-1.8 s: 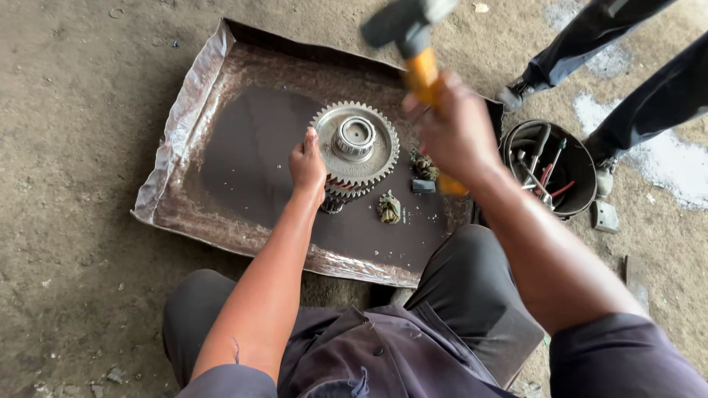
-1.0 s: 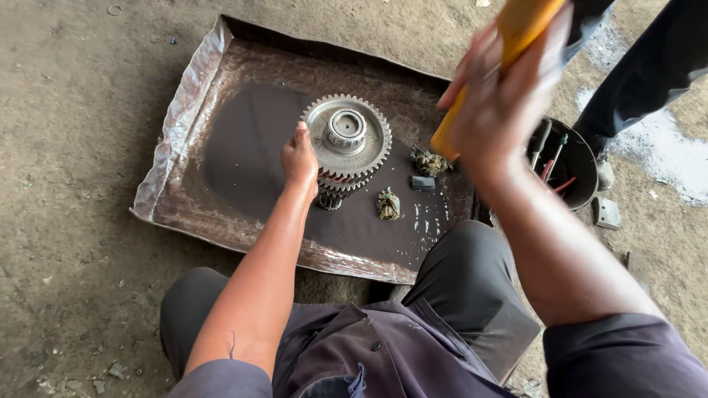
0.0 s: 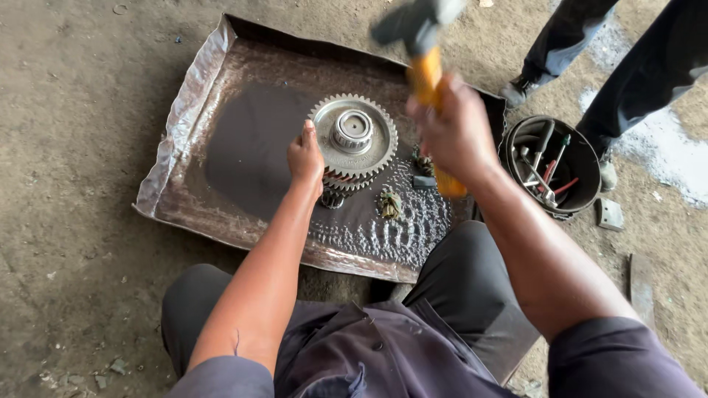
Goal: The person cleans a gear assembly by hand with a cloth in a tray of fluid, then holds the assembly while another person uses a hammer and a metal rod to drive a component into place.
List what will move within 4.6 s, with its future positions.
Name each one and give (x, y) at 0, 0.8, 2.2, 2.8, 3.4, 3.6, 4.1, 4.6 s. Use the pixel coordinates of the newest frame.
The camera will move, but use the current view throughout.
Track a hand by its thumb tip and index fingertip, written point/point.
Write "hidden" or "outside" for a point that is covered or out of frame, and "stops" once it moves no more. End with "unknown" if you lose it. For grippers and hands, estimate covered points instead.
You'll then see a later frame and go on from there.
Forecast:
hammer with yellow handle: (426, 75) (509, 66) (489, 86) (464, 95) (433, 127) (409, 140) (415, 140) (576, 50)
right hand: (423, 104)/(429, 93) (514, 26)/(503, 28) (443, 115)/(464, 79) (423, 119)/(436, 100) (408, 146)/(430, 131) (400, 164)/(422, 148) (405, 160)/(418, 158) (581, 27)/(579, 29)

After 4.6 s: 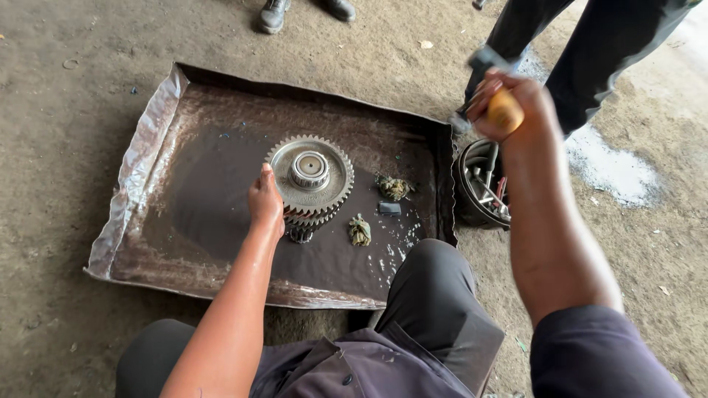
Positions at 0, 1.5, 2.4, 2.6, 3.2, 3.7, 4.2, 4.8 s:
hammer with yellow handle: (496, 91) (543, 54) hidden hidden hidden hidden hidden outside
steel gear shaft assembly: (309, 181) (315, 187) stops
right hand: (496, 72)/(494, 74) (541, 38)/(541, 44) (370, 178)/(366, 184) (362, 183)/(355, 188) (342, 200)/(332, 209) (345, 200)/(336, 210) stops

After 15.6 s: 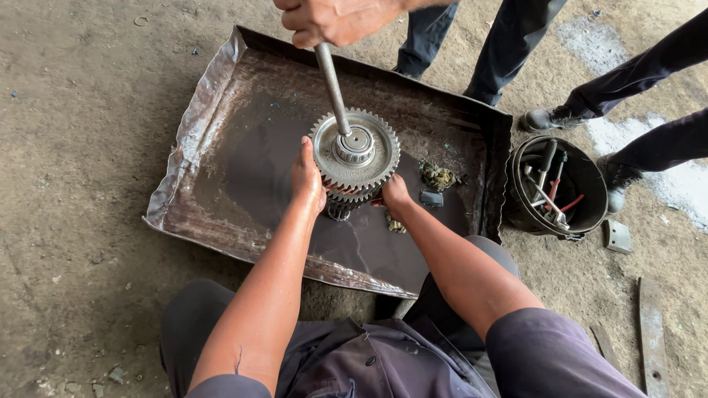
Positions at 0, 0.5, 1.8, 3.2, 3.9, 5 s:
left hand: (305, 141)/(319, 139) (305, 139)/(316, 140) (303, 138)/(316, 137) (308, 129)/(321, 129) (312, 127)/(323, 130) (313, 127)/(324, 130)

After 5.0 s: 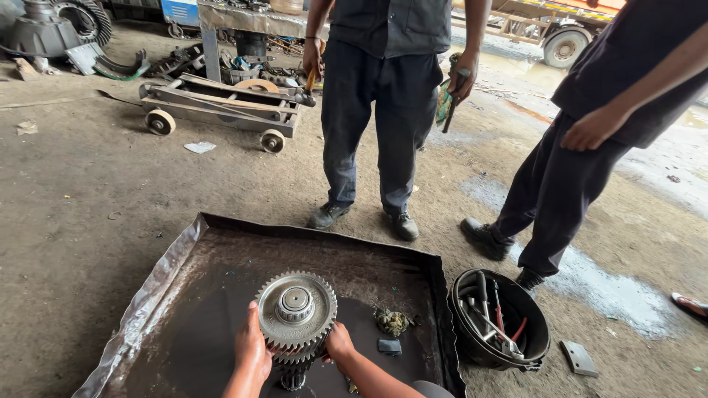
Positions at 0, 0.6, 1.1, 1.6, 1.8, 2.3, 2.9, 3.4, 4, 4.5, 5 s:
left hand: (251, 306)/(264, 305) (256, 306)/(269, 307) (256, 305)/(267, 306) (252, 311)/(265, 311) (248, 315)/(261, 313) (248, 316)/(261, 313) (245, 316)/(257, 313) (247, 313)/(257, 310) (252, 321)/(262, 319) stops

